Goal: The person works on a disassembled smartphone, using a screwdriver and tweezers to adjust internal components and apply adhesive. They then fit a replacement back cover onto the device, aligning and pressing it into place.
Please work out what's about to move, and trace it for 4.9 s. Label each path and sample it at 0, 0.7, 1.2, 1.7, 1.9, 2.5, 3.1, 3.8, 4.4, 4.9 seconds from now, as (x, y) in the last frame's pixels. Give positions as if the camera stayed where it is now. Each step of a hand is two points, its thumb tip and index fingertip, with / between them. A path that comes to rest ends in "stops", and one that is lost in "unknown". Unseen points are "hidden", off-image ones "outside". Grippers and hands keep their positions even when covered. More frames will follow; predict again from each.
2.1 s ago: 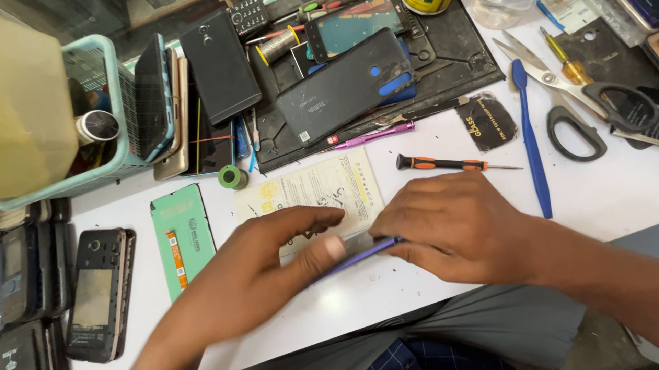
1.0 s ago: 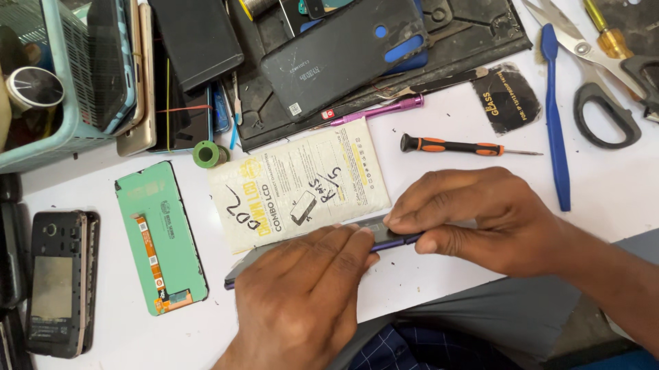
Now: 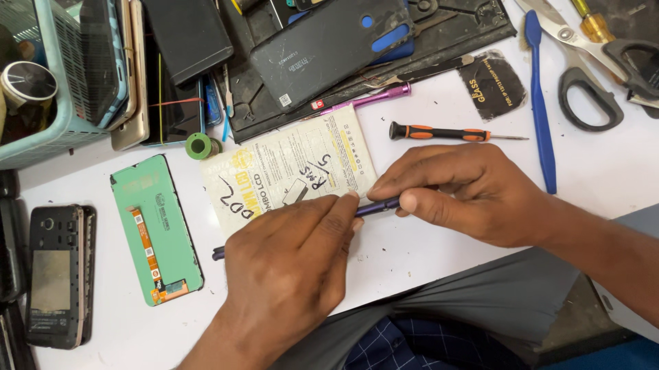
purple smartphone without back cover: (350, 213) (348, 211) (337, 244) (322, 270) (326, 275) (334, 244) (331, 212) (332, 211) (336, 214) (328, 214)
left hand: (349, 226)/(351, 198) (368, 220)/(357, 197) (333, 255)/(311, 228) (315, 309)/(307, 271) (330, 317)/(317, 277) (371, 266)/(353, 242) (369, 211)/(357, 193) (370, 210)/(355, 183) (360, 205)/(354, 182) (255, 257)/(242, 228)
right hand: (407, 205)/(381, 198) (399, 208)/(374, 195) (384, 271)/(366, 228) (380, 307)/(370, 266) (388, 326)/(371, 276) (406, 270)/(395, 244) (407, 202)/(389, 185) (403, 198)/(381, 178) (397, 195)/(387, 172) (411, 191)/(401, 173)

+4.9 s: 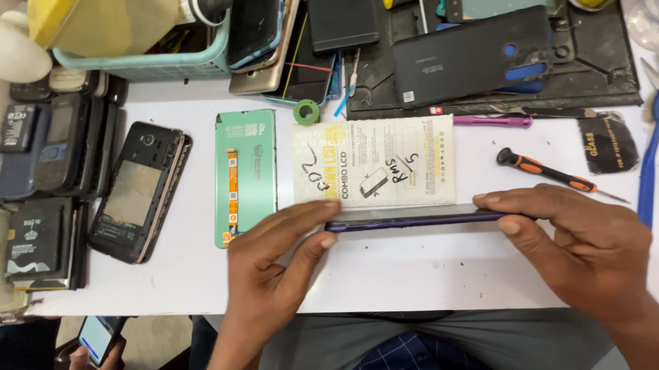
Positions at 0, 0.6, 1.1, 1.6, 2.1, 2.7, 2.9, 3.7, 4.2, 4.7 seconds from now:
purple smartphone without back cover: (417, 217) (420, 217) (430, 217) (414, 214) (466, 195) (512, 193) (549, 183) (428, 157) (422, 169) (428, 184)
left hand: (337, 236)/(331, 204) (343, 234)/(340, 213) (425, 234)/(418, 213) (390, 235)/(362, 180) (418, 252)/(408, 214) (464, 253)/(449, 233) (470, 276)/(451, 227) (419, 195)/(412, 163) (417, 196)/(423, 180) (414, 207)/(413, 175)
right hand: (504, 221)/(497, 200) (509, 218)/(502, 201) (497, 225)/(490, 202) (496, 210)/(489, 194) (559, 145)/(537, 147) (582, 140)/(557, 140) (597, 132)/(574, 139) (523, 159)/(509, 175) (515, 171)/(488, 183) (486, 182)/(474, 191)

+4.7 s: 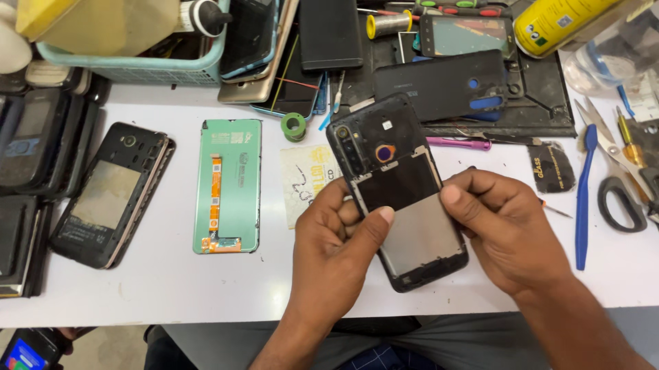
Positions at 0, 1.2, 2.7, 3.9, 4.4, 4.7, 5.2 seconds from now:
purple smartphone without back cover: (397, 191) (390, 207) (381, 207) (350, 212) (352, 220) (361, 197) (398, 190)
left hand: (384, 212)/(383, 181) (375, 203)/(379, 176) (362, 205)/(375, 186) (340, 232)/(353, 186) (345, 227)/(342, 191) (347, 211)/(338, 178) (381, 233)/(363, 214)
right hand: (451, 192)/(439, 200) (428, 243)/(412, 241) (369, 302)/(425, 237) (389, 334)/(402, 279) (419, 308)/(427, 282) (415, 252)/(432, 218) (448, 216)/(452, 200)

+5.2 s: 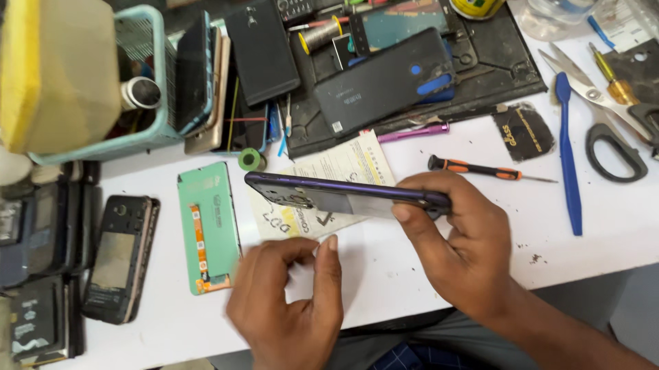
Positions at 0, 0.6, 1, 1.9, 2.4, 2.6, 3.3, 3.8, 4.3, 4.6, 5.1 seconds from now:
purple smartphone without back cover: (345, 195) (338, 210) (338, 221) (379, 219) (363, 247) (358, 254) (352, 268) (344, 238) (315, 166) (339, 192) (348, 199)
left hand: (337, 241)/(319, 226) (360, 223)/(366, 197) (370, 231)/(375, 205) (374, 233)/(359, 203) (350, 271)/(348, 249) (338, 283)/(347, 274) (367, 358)/(360, 311) (324, 282)/(318, 245) (242, 163)/(254, 139) (273, 181)/(278, 158) (303, 189)/(306, 190)
right hand: (399, 209)/(403, 192) (387, 222)/(384, 190) (412, 244)/(392, 184) (395, 236)/(397, 198) (413, 263)/(395, 237) (420, 265)/(392, 250) (399, 332)/(384, 296) (375, 260)/(367, 218) (365, 180)/(356, 166) (385, 191)/(376, 192) (373, 250)/(372, 163)

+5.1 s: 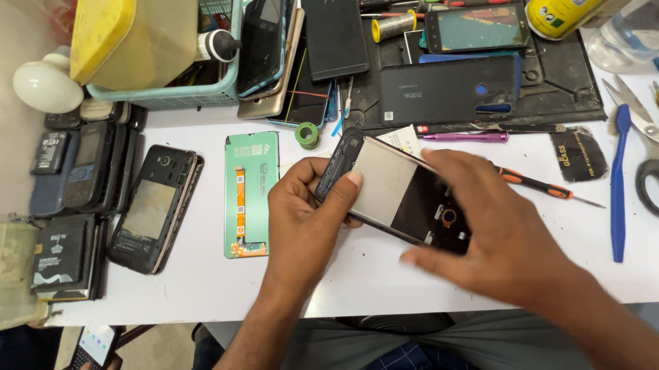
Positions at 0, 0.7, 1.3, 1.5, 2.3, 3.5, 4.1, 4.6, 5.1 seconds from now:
purple smartphone without back cover: (396, 192) (422, 212) (412, 215) (412, 215) (405, 215) (408, 223) (434, 230) (451, 244) (455, 248)
left hand: (355, 174)/(355, 176) (348, 229)/(343, 196) (350, 221)/(344, 197) (349, 222)/(344, 201) (349, 224)/(344, 204) (343, 241)/(351, 223) (355, 244)/(362, 227) (368, 253)/(386, 239) (370, 267)/(388, 248)
right hand: (412, 248)/(426, 162) (457, 230)/(437, 204) (448, 230)/(443, 206) (446, 235)/(450, 207) (447, 229)/(442, 202) (450, 234)/(437, 213) (478, 225)/(472, 211) (501, 221)/(484, 209) (502, 223)/(486, 212)

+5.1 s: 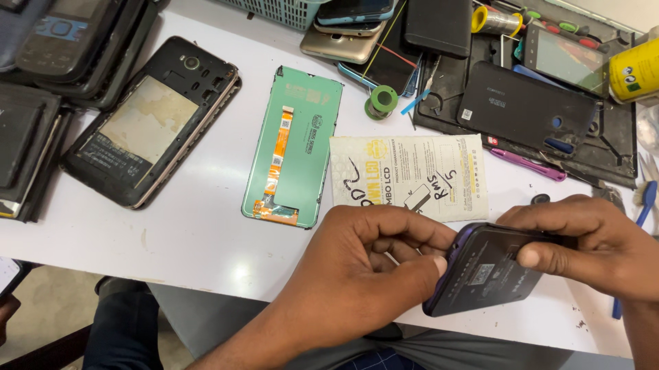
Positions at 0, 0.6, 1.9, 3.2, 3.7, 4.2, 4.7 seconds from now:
purple smartphone without back cover: (492, 269) (496, 273) (498, 275) (496, 256) (475, 210) (436, 188) (432, 192)
left hand: (437, 270)/(451, 253) (438, 288)/(454, 246) (441, 307)/(452, 251) (456, 265)/(464, 242) (406, 222)/(433, 182) (339, 226)/(356, 142) (366, 240)/(367, 133)
right hand: (520, 255)/(501, 240) (524, 258)/(503, 246) (531, 261)/(510, 246) (512, 264)/(510, 241) (499, 234)/(504, 207) (452, 215)/(442, 189) (432, 240)/(427, 196)

